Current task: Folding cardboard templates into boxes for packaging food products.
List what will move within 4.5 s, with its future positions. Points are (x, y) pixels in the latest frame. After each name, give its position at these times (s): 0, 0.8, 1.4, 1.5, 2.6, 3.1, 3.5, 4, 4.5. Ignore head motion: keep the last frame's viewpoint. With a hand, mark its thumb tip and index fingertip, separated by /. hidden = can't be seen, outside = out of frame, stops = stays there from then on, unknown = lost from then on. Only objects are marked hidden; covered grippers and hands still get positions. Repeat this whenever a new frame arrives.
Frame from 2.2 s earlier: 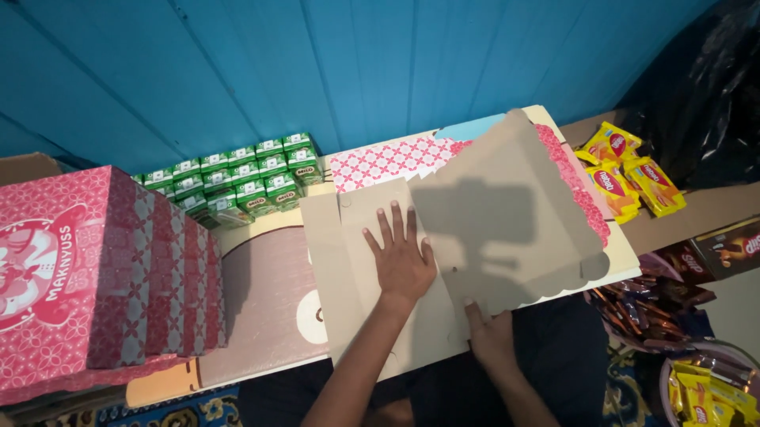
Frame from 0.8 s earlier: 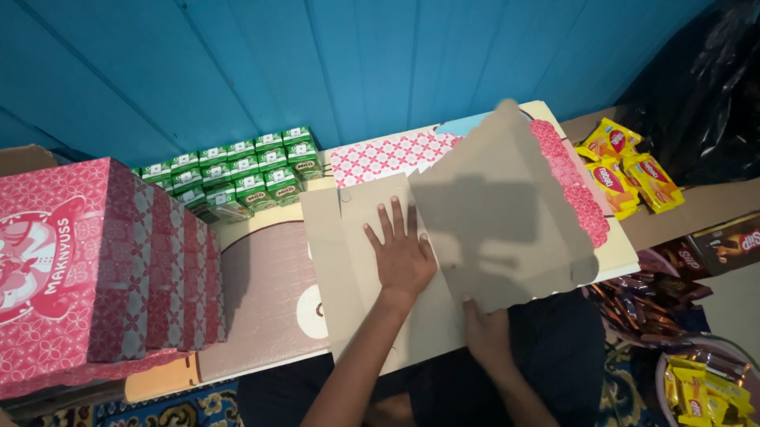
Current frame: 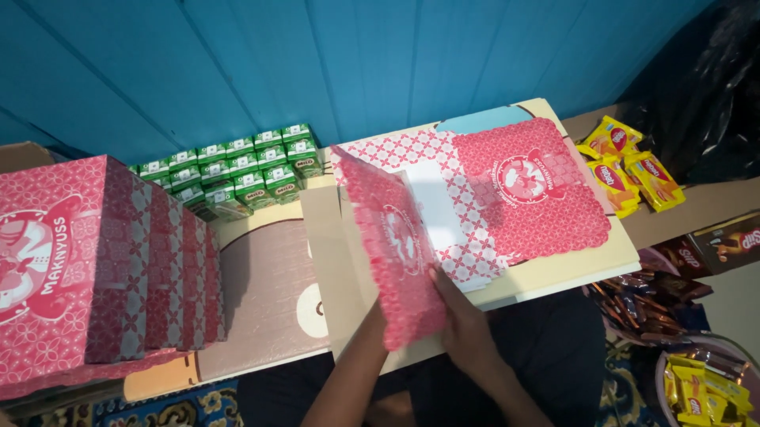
pink and brown cardboard box template: (401, 251) (447, 246) (448, 244) (448, 245) (391, 252) (392, 263) (434, 253) (445, 243) (441, 240)
left hand: (420, 236)/(403, 208) (423, 238)/(408, 204) (437, 260)/(411, 208) (443, 279)/(412, 213) (415, 270)/(409, 228) (425, 282)/(410, 231) (454, 291)/(414, 228) (439, 319)/(412, 268) (429, 386)/(426, 315)
right hand: (442, 311)/(434, 271) (477, 305)/(487, 286) (503, 290)/(517, 263) (500, 285)/(516, 256) (418, 322)/(435, 267) (458, 313)/(467, 274) (517, 251)/(508, 240) (515, 212)/(508, 209) (502, 216)/(519, 190)

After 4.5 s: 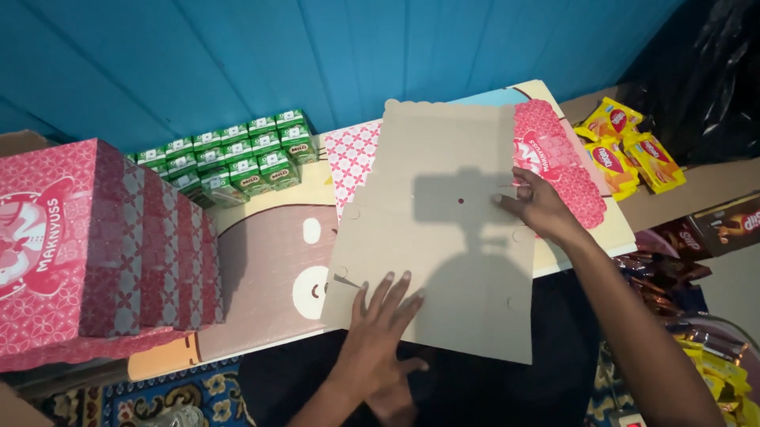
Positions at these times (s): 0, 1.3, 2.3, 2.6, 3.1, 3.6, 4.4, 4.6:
pink and brown cardboard box template: (437, 225) (397, 246) (394, 236) (417, 230) (453, 223) (448, 224) (402, 237) (401, 236)
left hand: (424, 366)/(421, 297) (269, 303)/(276, 278) (287, 303)/(312, 258) (359, 292)/(350, 239) (470, 283)/(429, 215) (446, 287)/(401, 224) (330, 338)/(319, 292) (356, 334)/(331, 261)
right hand: (497, 200)/(515, 175) (448, 317)/(447, 291) (395, 239)/(390, 204) (401, 240)/(392, 206) (458, 217)/(442, 204) (438, 226)/(445, 206) (400, 236)/(389, 203) (399, 235)/(390, 202)

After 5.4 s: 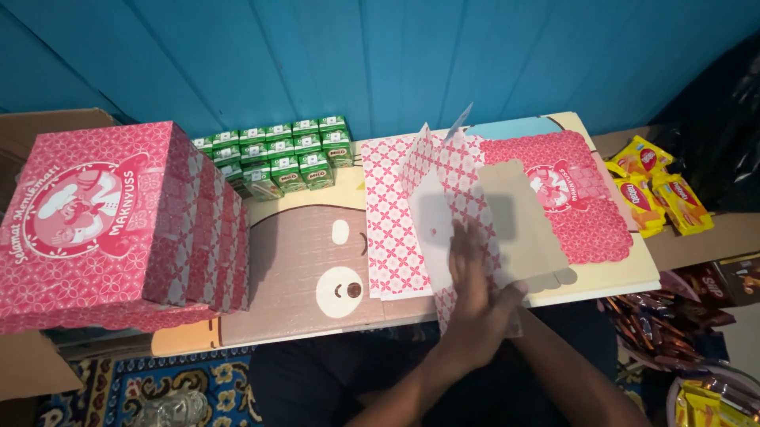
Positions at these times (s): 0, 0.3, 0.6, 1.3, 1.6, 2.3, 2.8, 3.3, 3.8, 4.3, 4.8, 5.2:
pink and brown cardboard box template: (473, 235) (451, 241) (427, 248) (423, 253) (423, 250) (438, 271) (451, 281) (461, 261) (452, 257) (447, 254) (449, 233) (441, 219)
left hand: (514, 285)/(471, 225) (406, 322)/(377, 252) (342, 339)/(327, 291) (327, 346)/(315, 322) (331, 349)/(322, 328) (396, 418)/(388, 383) (296, 406)/(297, 376) (362, 307)/(350, 284) (397, 248)/(377, 234) (395, 249)/(386, 238) (392, 228)/(385, 216) (396, 216)/(386, 189)
right hand: (496, 250)/(465, 223) (424, 244)/(420, 210) (424, 246)/(418, 213) (510, 270)/(519, 237) (493, 345)/(511, 319) (475, 360)/(486, 329) (524, 356)/(524, 321) (540, 306)/(549, 270) (510, 252)/(522, 229) (498, 242)/(509, 219) (497, 222)/(507, 207) (482, 215)/(496, 180)

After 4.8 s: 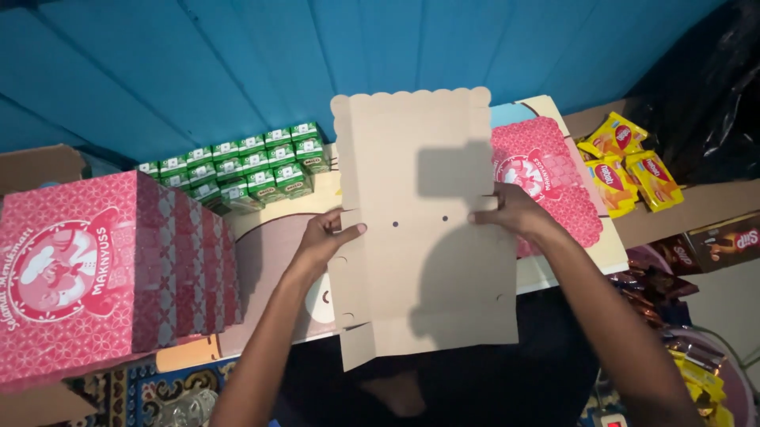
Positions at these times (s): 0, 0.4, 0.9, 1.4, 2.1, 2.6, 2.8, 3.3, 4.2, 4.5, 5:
pink and brown cardboard box template: (420, 231) (413, 217) (409, 219) (411, 225) (423, 266) (423, 250) (418, 240) (412, 217) (410, 232) (411, 237) (424, 238)
left hand: (362, 231)/(356, 218) (366, 218)/(355, 189) (359, 229)/(349, 209) (359, 230)/(345, 227) (352, 242)/(364, 229) (359, 224)/(359, 194) (360, 215)/(358, 188) (366, 225)/(349, 202) (336, 333)/(324, 318) (340, 314)/(329, 300) (361, 310)/(348, 290)
right hand: (469, 215)/(480, 198) (454, 209)/(468, 170) (452, 212)/(471, 184) (454, 208)/(476, 212) (459, 215)/(452, 206) (477, 202)/(446, 172) (459, 196)/(447, 171) (454, 202)/(470, 173) (494, 282)/(506, 272) (511, 274)/(531, 256) (517, 281)/(524, 274)

